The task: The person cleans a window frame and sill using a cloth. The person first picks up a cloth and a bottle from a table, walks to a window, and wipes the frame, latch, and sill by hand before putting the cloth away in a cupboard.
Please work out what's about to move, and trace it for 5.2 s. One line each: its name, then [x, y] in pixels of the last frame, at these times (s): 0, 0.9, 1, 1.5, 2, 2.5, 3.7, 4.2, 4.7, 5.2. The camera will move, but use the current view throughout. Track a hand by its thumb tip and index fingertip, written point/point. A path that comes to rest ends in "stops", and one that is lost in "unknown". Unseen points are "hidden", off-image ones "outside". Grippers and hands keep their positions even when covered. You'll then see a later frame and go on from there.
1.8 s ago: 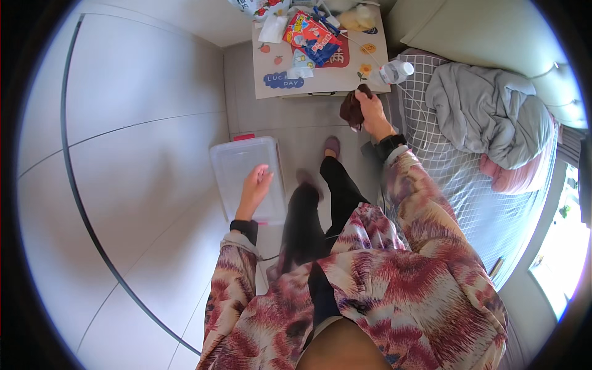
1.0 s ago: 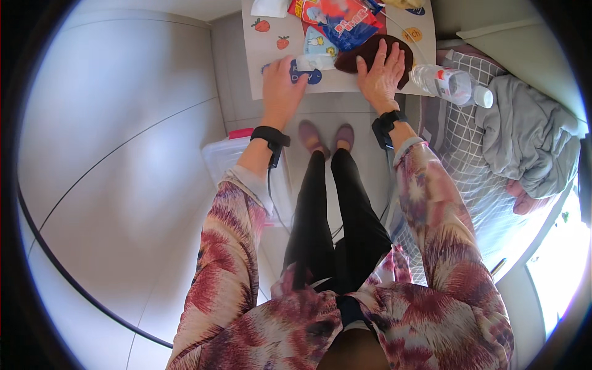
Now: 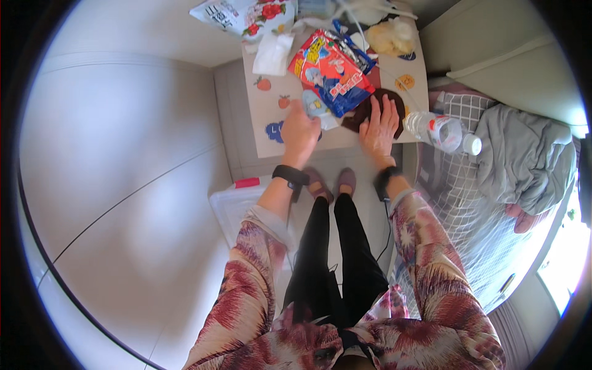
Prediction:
red and blue snack bag: [330, 72] [330, 72] [330, 72] [330, 72] [326, 76] [329, 64] [312, 107] [301, 82] [295, 69] [303, 131]
small light blue packet: [317, 105] [318, 112] [313, 108] [309, 102] [302, 115] [302, 112] hidden [296, 113] [296, 110] [283, 104]
small white tissue piece: [328, 121] [322, 128] [315, 128] [303, 124] [289, 131] [293, 129] hidden hidden hidden hidden
white tissue sheet: [273, 54] [273, 54] [273, 54] [273, 54] [273, 54] [273, 54] [273, 54] [285, 53] [320, 51] [294, 86]
left hand: [316, 114]/[301, 102] [312, 116]/[307, 115] [305, 114]/[300, 113] [296, 109]/[298, 103] [287, 117]/[290, 109] [289, 114]/[289, 103] [292, 115]/[291, 106] [287, 73]/[282, 66] [280, 68]/[275, 59] [285, 132]/[286, 119]
right hand: [368, 122]/[374, 97] [369, 123]/[378, 98] [368, 124]/[377, 99] [366, 122]/[383, 98] [343, 90]/[356, 86] [348, 77]/[361, 74] [368, 115]/[382, 93] [362, 118]/[361, 99] stops

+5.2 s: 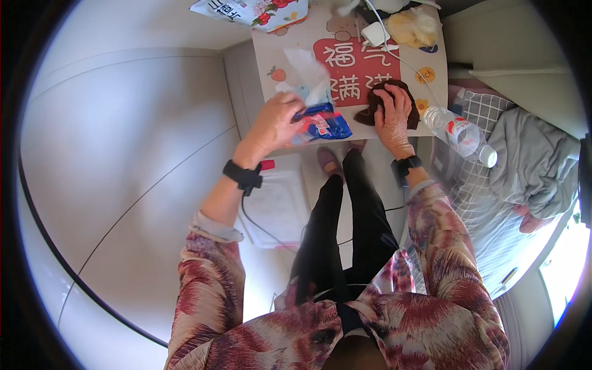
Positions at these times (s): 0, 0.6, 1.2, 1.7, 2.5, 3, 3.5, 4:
brown cloth: [388, 104] [367, 91] [333, 27] [333, 40] [300, 60] [292, 56] [337, 126] [356, 81]
red and blue snack bag: [319, 124] [317, 122] [319, 129] [285, 116] [258, 125] [253, 127] [283, 76] [326, 26]
white tissue sheet: [309, 74] [314, 58] [296, 74] [279, 70] [249, 81] hidden hidden hidden
left hand: [301, 123]/[301, 110] [304, 115]/[302, 106] [304, 123]/[302, 117] [272, 113]/[268, 102] [248, 124]/[245, 111] [239, 128]/[235, 115] [270, 74]/[265, 57] [318, 16]/outside
right hand: [381, 108]/[378, 91] [355, 98]/[343, 83] [319, 26]/[318, 5] [320, 47]/[312, 29] [282, 72]/[276, 51] [271, 72]/[263, 56] [326, 140]/[314, 129] [347, 87]/[344, 70]

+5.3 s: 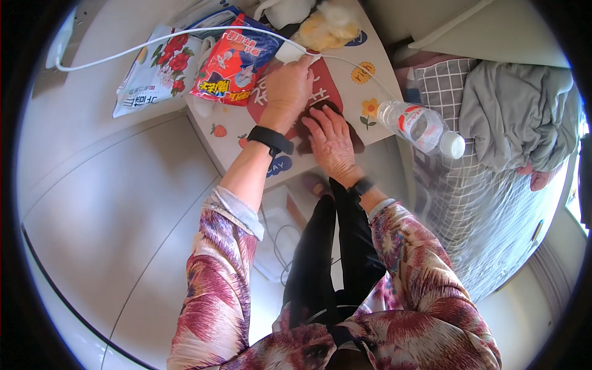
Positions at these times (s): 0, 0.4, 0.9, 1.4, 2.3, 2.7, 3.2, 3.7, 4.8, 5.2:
brown cloth: [328, 128] [332, 127] [330, 80] [341, 108] [332, 114] [365, 98] [361, 95] [393, 65] [335, 8] [354, 40]
small crumpled white scrap: [313, 58] [312, 76] [286, 136] hidden hidden hidden hidden [243, 115] hidden hidden
clear plastic water bottle: [417, 126] [417, 126] [417, 126] [417, 126] [420, 111] [323, 67] [299, 74] [308, 77] stops
yellow item in plastic bag: [328, 28] [328, 28] [328, 28] [328, 28] [328, 28] [328, 28] [328, 28] [328, 28] [310, 35] [311, 37]
small white charger block: [290, 52] [290, 52] [290, 52] [290, 52] [290, 52] [290, 52] [290, 52] [290, 52] [279, 63] [273, 62]
left hand: [310, 70]/[309, 61] [306, 80]/[300, 79] [282, 142]/[288, 127] [327, 127]/[327, 117] [431, 126]/[429, 100] [333, 74]/[319, 48] [306, 80]/[291, 54] [272, 102]/[260, 76] [290, 72]/[285, 62] [288, 71]/[285, 62]
right hand: [316, 136]/[308, 118] [315, 136]/[308, 117] [310, 76]/[311, 54] [321, 112]/[321, 91] [326, 120]/[332, 97] [342, 106]/[340, 86] [349, 101]/[345, 80] [399, 65]/[399, 44] [337, 15]/outside [360, 48]/[346, 30]

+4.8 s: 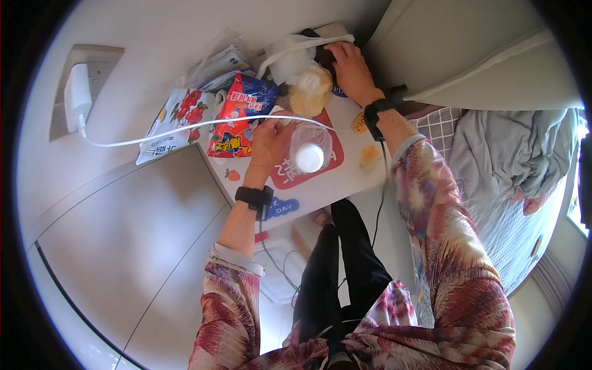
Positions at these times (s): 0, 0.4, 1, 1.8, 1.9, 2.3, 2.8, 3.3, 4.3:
brown cloth: [333, 57] [351, 90] [408, 138] [371, 121] [373, 137] [389, 198] [329, 278] [252, 319] [335, 359]
left hand: [292, 126]/[287, 115] [290, 124]/[287, 115] [261, 186]/[264, 181] [298, 196]/[285, 191] [296, 197]/[283, 192] [294, 194]/[282, 190] [292, 264]/[303, 255] [268, 327]/[249, 295] [350, 364]/[323, 356]
right hand: [335, 64]/[326, 48] [356, 98]/[343, 81] [409, 139]/[411, 118] [373, 113]/[374, 95] [377, 127]/[379, 108] [391, 193]/[396, 178] [333, 258]/[316, 254] [257, 333]/[241, 292] [297, 316]/[299, 319]

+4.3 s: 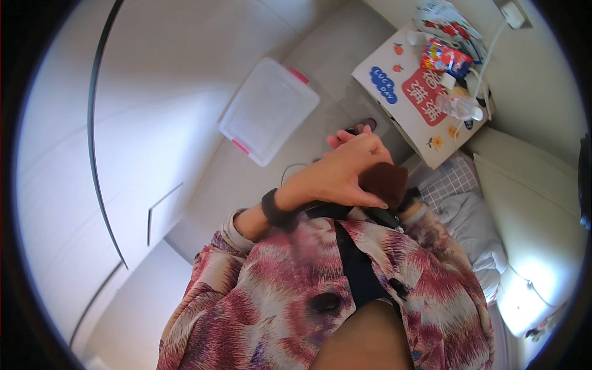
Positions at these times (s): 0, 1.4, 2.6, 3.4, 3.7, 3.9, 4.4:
brown cloth: [384, 183] [248, 150] [277, 108] [269, 79] [253, 106] [248, 112] [235, 122]
left hand: [377, 203]/[386, 170] [244, 146]/[248, 141] [247, 150]/[249, 152] [260, 149]/[256, 149] [262, 149]/[257, 148] [263, 147]/[257, 146] [246, 142]/[252, 143]
right hand: [364, 132]/[336, 137] [299, 155]/[294, 154] [273, 118]/[267, 106] [261, 82]/[257, 80] [243, 110]/[240, 108] [237, 122]/[235, 119] [232, 127]/[227, 121]

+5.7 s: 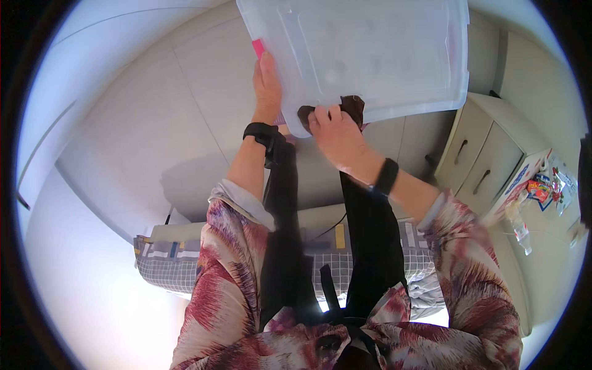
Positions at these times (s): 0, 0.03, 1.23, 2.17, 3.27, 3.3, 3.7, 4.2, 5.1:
brown cloth: [335, 111] [337, 112] [345, 132] outside [435, 88] [435, 96] [461, 120] [445, 94] [457, 84]
clear storage box with pink latches: [361, 51] [362, 52] [365, 51] [354, 48] [358, 50] [358, 50] [373, 64] [368, 64] [363, 69]
left hand: [263, 54]/[269, 52] [264, 53]/[269, 51] [273, 59]/[280, 59] [263, 61]/[258, 67] [269, 56]/[266, 71] [269, 56]/[266, 71] [285, 51]/[273, 67] stops
right hand: [325, 135]/[319, 119] [328, 135]/[321, 118] [348, 133]/[351, 124] [376, 5]/outside [444, 81]/[449, 81] [444, 90]/[449, 91] [463, 113]/[464, 99] [448, 99]/[449, 87] [449, 82]/[459, 90]

